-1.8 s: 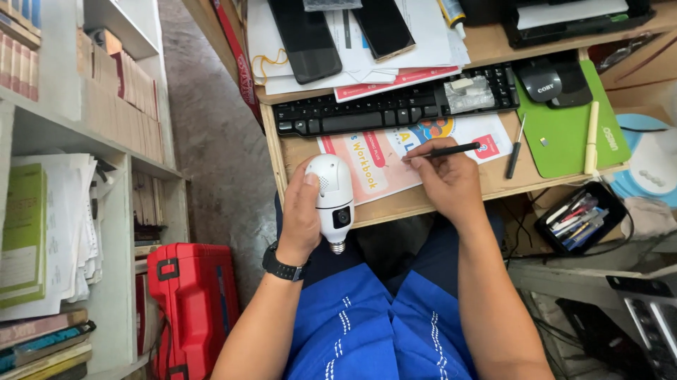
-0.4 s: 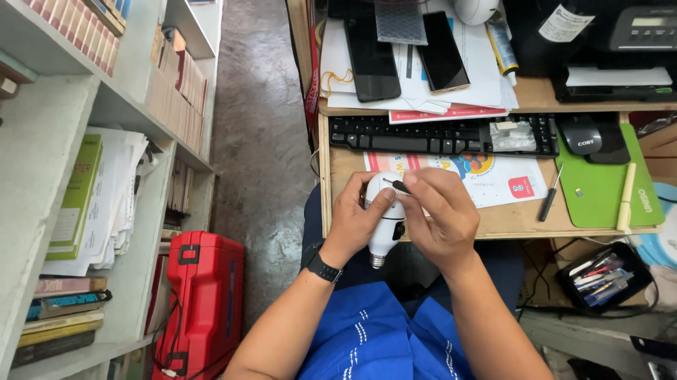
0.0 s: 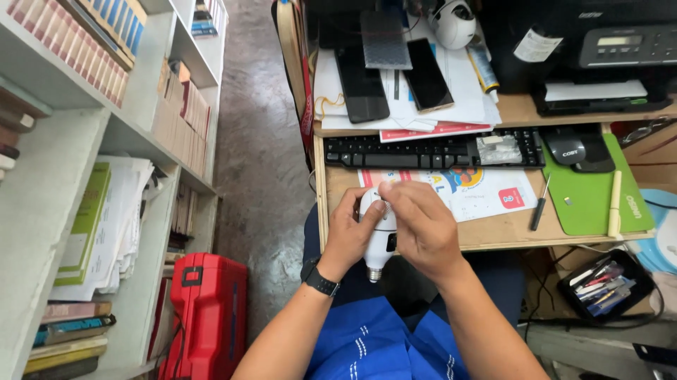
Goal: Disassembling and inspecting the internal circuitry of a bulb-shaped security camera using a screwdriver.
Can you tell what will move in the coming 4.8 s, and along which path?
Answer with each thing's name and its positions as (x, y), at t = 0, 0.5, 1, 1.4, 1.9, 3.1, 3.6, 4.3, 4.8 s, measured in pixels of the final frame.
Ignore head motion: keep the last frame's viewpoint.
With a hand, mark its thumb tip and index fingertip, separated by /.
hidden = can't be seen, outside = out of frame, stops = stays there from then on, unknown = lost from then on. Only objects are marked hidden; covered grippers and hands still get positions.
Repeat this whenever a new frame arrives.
black precision screwdriver: (389, 199) (386, 196) (383, 196) hidden hidden (449, 184) (425, 187) (429, 189) (417, 193)
right hand: (391, 197)/(376, 187) (388, 195)/(375, 180) (384, 194)/(377, 178) (377, 196)/(366, 187) (375, 195)/(368, 184) (439, 188)/(435, 179) (424, 194)/(423, 184) (429, 194)/(425, 185) (410, 198)/(403, 195)

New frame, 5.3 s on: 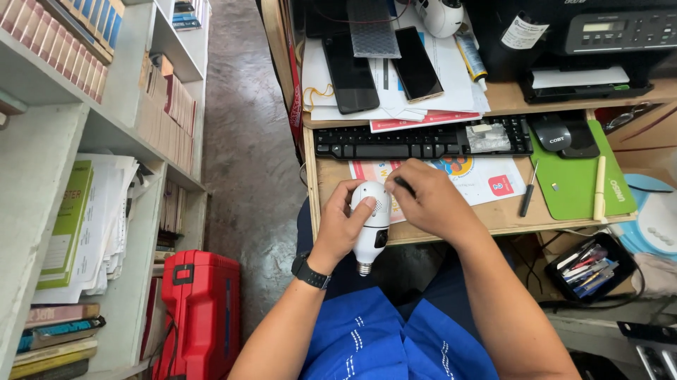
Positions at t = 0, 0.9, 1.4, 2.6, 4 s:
white bulb-shaped security camera: (370, 224) (370, 230) (370, 230) (371, 236) (370, 237)
right hand: (396, 186)/(388, 184) (404, 190)/(412, 167) (385, 196)/(375, 189) (386, 193)/(374, 183) (381, 193)/(378, 175)

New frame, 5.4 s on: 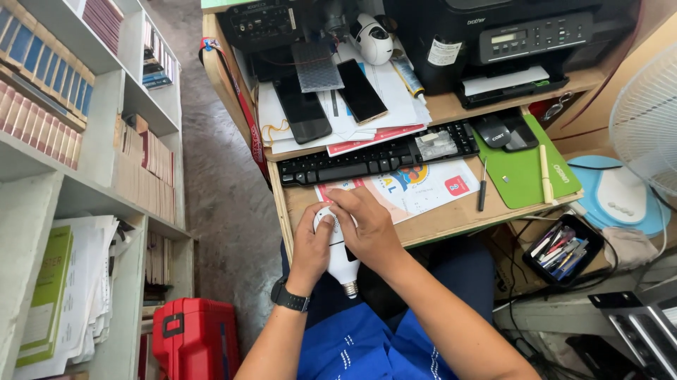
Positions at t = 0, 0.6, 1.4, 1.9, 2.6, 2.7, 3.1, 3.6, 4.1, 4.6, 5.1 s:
white bulb-shaped security camera: (340, 252) (338, 245) (336, 246) (336, 247) (326, 239) (327, 242) stops
black precision screwdriver: hidden (373, 181) (379, 201) (374, 201) (378, 193) (390, 185) (397, 177) (400, 187) (391, 194) stops
left hand: (328, 215)/(332, 203) (323, 213)/(328, 201) (312, 227)/(327, 203) (314, 231)/(329, 204) (301, 213)/(315, 193) (302, 215)/(318, 196) (311, 219)/(327, 205) stops
right hand: (333, 207)/(328, 194) (360, 186)/(383, 150) (374, 205)/(375, 201) (372, 206)/(376, 200) (377, 201)/(379, 193) (386, 191)/(382, 180) (396, 178)/(389, 174) (382, 195)/(380, 192) (379, 199)/(374, 196) stops

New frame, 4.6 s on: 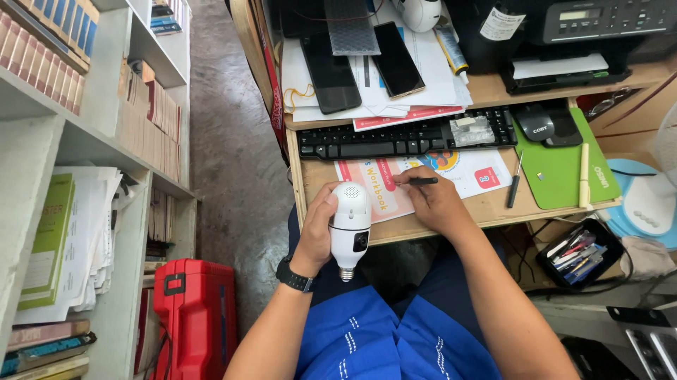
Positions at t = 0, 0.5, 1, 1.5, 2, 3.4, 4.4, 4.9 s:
white bulb-shaped security camera: (350, 226) (350, 227) (349, 227) (350, 227) (353, 226) (362, 212) (362, 219) (362, 220)
black precision screwdriver: (419, 180) (420, 181) (422, 180) (422, 177) (445, 190) (403, 185) (398, 194) (393, 193)
left hand: (329, 195)/(348, 184) (328, 195)/(348, 184) (328, 196)/(345, 186) (328, 197)/(346, 185) (333, 199)/(345, 185) (348, 194)/(339, 173) (349, 197)/(346, 178) (349, 195)/(348, 179)
right hand: (408, 185)/(402, 182) (409, 183)/(403, 181) (412, 182)/(404, 180) (412, 179)/(404, 179) (404, 193)/(407, 193) (381, 195)/(379, 192) (388, 194)/(397, 170) (397, 188)/(393, 160)

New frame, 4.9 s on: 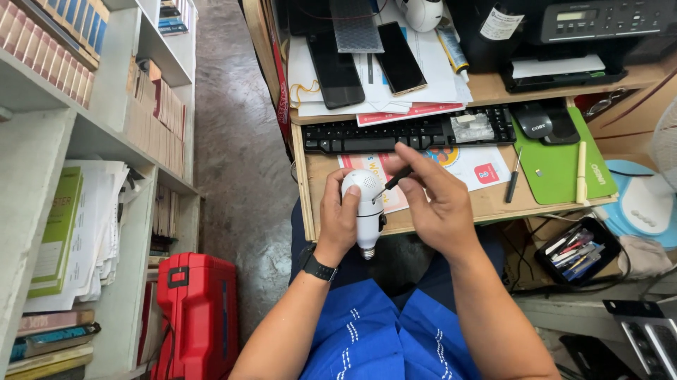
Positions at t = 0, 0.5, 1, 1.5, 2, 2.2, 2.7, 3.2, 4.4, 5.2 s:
left hand: (352, 186)/(351, 171) (352, 186)/(352, 171) (351, 186)/(351, 169) (350, 185)/(351, 170) (354, 186)/(355, 170) (353, 186)/(354, 171) (353, 186)/(355, 171) (352, 186)/(355, 170) (379, 207)/(363, 176) (378, 204)/(364, 175)
right hand: (400, 175)/(397, 147) (401, 177)/(396, 150) (394, 184)/(395, 154) (394, 185)/(401, 157) (397, 186)/(397, 164) (393, 186)/(393, 168) (389, 191)/(389, 169) (383, 194)/(384, 173) (395, 190)/(410, 161) (382, 188)/(392, 167)

